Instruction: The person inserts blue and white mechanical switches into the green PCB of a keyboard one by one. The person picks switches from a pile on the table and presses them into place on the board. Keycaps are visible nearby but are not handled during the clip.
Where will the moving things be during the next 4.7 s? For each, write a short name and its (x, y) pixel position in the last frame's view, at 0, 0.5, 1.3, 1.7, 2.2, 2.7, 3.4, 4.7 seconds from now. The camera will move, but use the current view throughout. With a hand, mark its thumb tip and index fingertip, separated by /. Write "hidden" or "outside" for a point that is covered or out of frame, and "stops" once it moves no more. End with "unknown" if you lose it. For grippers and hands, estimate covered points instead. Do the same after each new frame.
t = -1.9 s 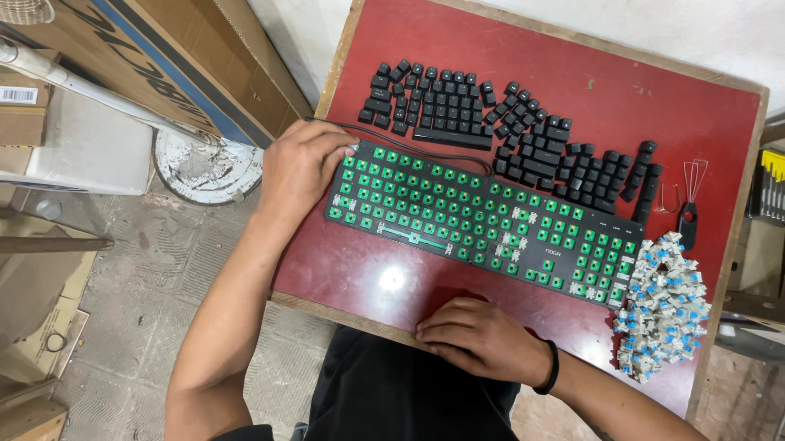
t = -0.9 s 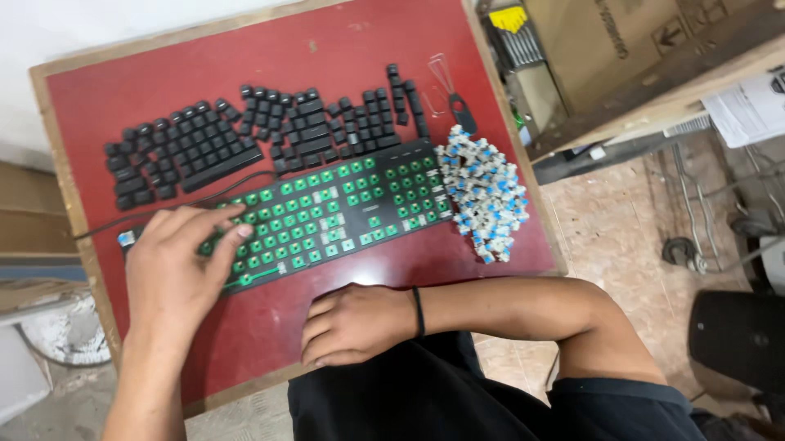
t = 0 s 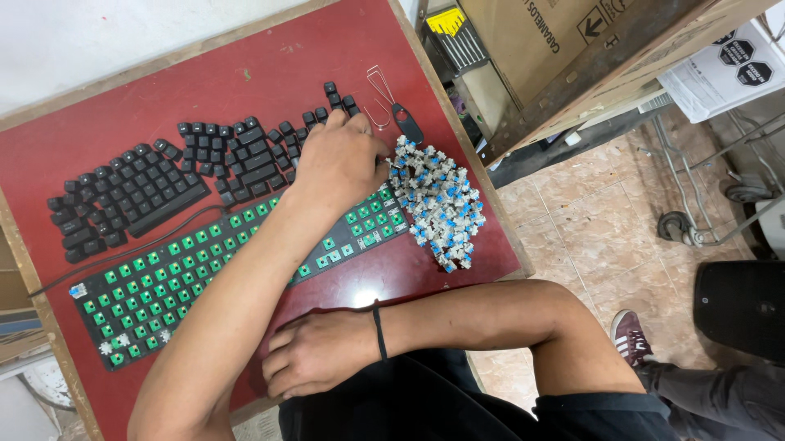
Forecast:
blue and white switch: hidden (382, 161) (130, 248) (59, 292) (102, 270) (104, 271) stops
left hand: (387, 164)/(382, 156) (376, 174)/(375, 156) (149, 250)/(131, 243) (78, 291)/(64, 284) (118, 275)/(103, 264) (91, 271)/(100, 275) (102, 269)/(92, 285) (90, 273)/(92, 277)
right hand: (281, 397)/(275, 393) (279, 396)/(272, 395) (257, 403)/(254, 399) (251, 409)/(246, 402) (249, 406)/(243, 400) (250, 407)/(245, 399) (249, 409)/(246, 403) (249, 406)/(248, 404)

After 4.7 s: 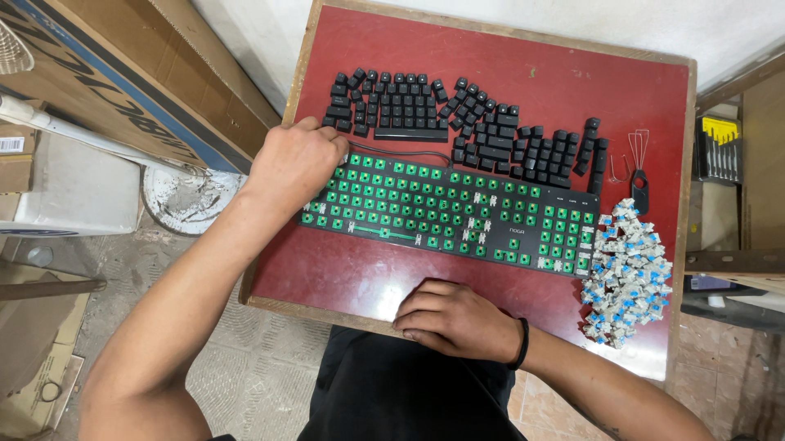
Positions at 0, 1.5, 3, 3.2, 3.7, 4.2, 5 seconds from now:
left hand: (328, 152)/(329, 156) (334, 148)/(333, 140) (624, 194)/(642, 200) (617, 190)/(630, 204) (612, 199)/(621, 198) (615, 195)/(620, 189) (618, 196)/(624, 186)

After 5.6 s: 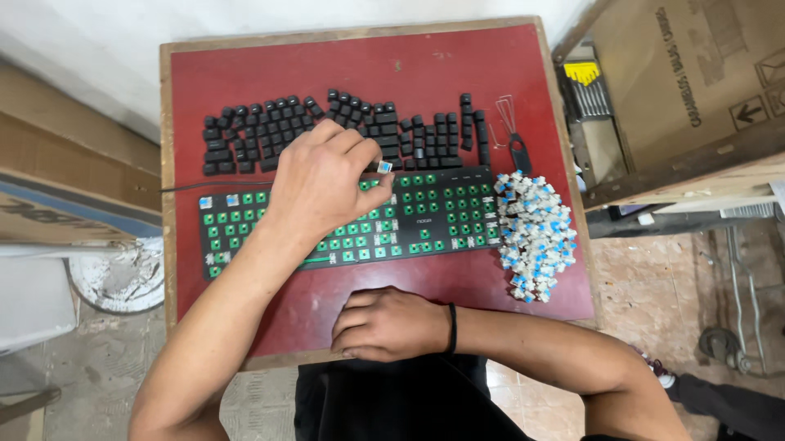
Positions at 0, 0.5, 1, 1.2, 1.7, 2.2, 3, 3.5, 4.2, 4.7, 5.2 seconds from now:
blue and white switch: (384, 167) (295, 235) (274, 220) (265, 214) (243, 198) stops
blue and white switch: hidden hidden hidden hidden hidden hidden hidden hidden (502, 184) (424, 185) (226, 171)
left hand: (386, 170)/(368, 163) (295, 241)/(273, 232) (287, 236)/(294, 236) (280, 241)/(277, 241) (243, 203)/(237, 196) (249, 200)/(244, 196) (394, 211)/(395, 200) (504, 181)/(500, 170) (492, 191)/(500, 177) (421, 198)/(425, 182) (238, 171)/(245, 176)
right hand: (342, 357)/(334, 352) (327, 354)/(324, 353) (324, 353)/(323, 354) (324, 353)/(323, 352) (330, 355)/(320, 350) (331, 355)/(323, 350) (343, 353)/(337, 348) (344, 356)/(337, 351) (341, 358)/(335, 354) (342, 354)/(334, 347) (333, 353)/(328, 352)

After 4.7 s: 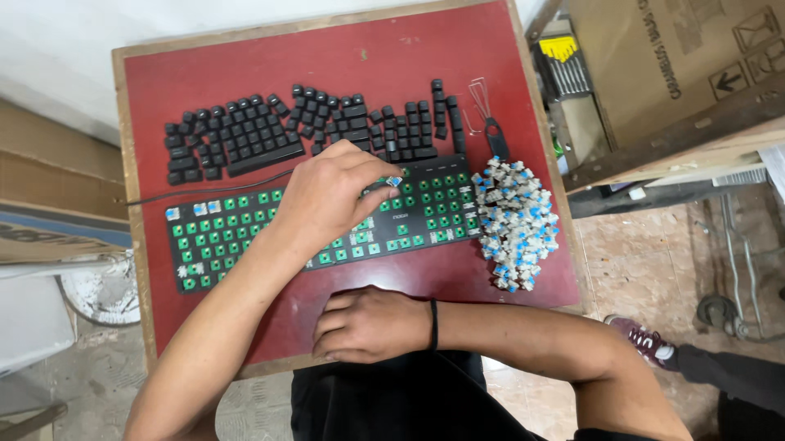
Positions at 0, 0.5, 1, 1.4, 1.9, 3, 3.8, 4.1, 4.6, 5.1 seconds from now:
blue and white switch: (394, 180) (185, 181) (222, 204) (227, 203) stops
blue and white switch: hidden hidden hidden hidden hidden (496, 250) (427, 231) (364, 211) (324, 218) (223, 199)
left hand: (393, 193)/(395, 176) (197, 181)/(206, 184) (238, 213)/(226, 202) (237, 212)/(233, 199) (234, 212)/(234, 197) (486, 251)/(490, 243) (434, 239)/(422, 223) (370, 218)/(374, 207) (328, 225)/(326, 210) (225, 204)/(225, 196)

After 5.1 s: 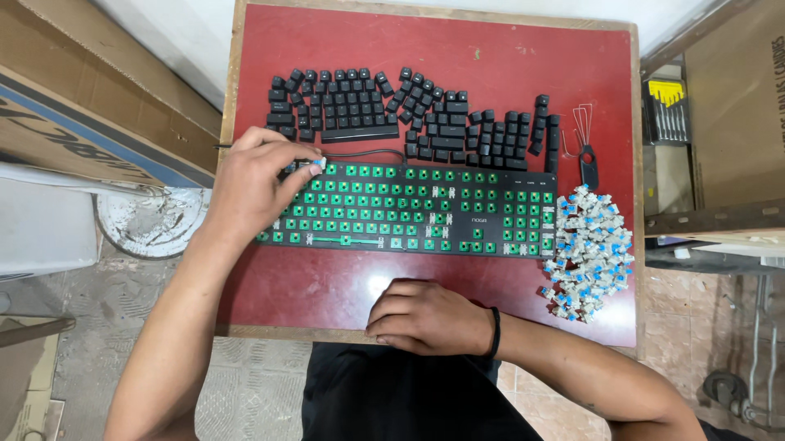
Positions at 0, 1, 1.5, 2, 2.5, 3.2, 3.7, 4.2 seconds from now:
blue and white switch: (319, 163) (327, 169) stops
left hand: (318, 168)/(320, 160) (324, 172)/(329, 165) (430, 231)/(435, 216) (547, 297)/(548, 289) (530, 277)/(525, 281) (529, 277)/(519, 278) (523, 274)/(508, 270) (362, 181)/(363, 172)
right hand: (373, 337)/(369, 336) (371, 336)/(362, 335) (381, 337)/(377, 333) (372, 337)/(352, 321) (380, 343)/(367, 331) (377, 337)/(370, 330) (383, 340)/(377, 334) (379, 337)/(376, 334)

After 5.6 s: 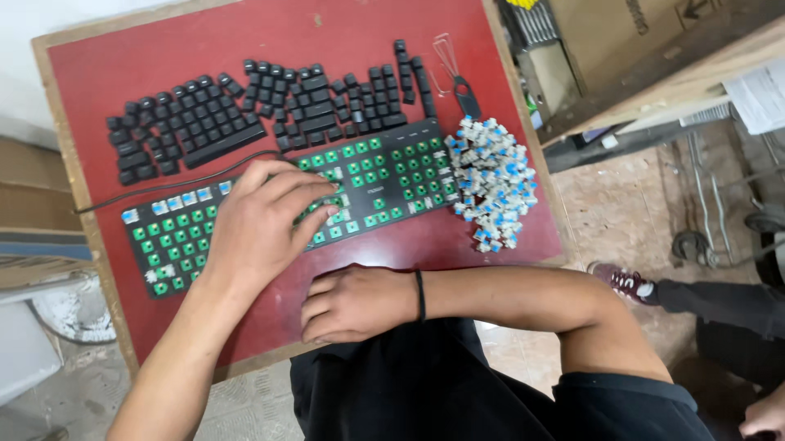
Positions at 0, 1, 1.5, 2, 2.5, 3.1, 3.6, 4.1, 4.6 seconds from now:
blue and white switch: hidden (447, 227) (443, 228) (358, 211) (232, 181) (234, 181) stops
left hand: (329, 208)/(330, 191) (438, 226)/(432, 222) (437, 232)/(431, 221) (359, 219)/(353, 203) (230, 189)/(226, 182) (237, 186)/(234, 183) (232, 194)/(230, 180) (357, 266)/(355, 258) (416, 273)/(407, 267)
right hand: (310, 340)/(309, 337) (312, 343)/(305, 338) (314, 346)/(300, 344) (313, 342)/(313, 336) (299, 341)/(302, 339) (294, 340)/(295, 338) (297, 340)/(302, 338) (345, 350)/(340, 346) (517, 253)/(519, 244)

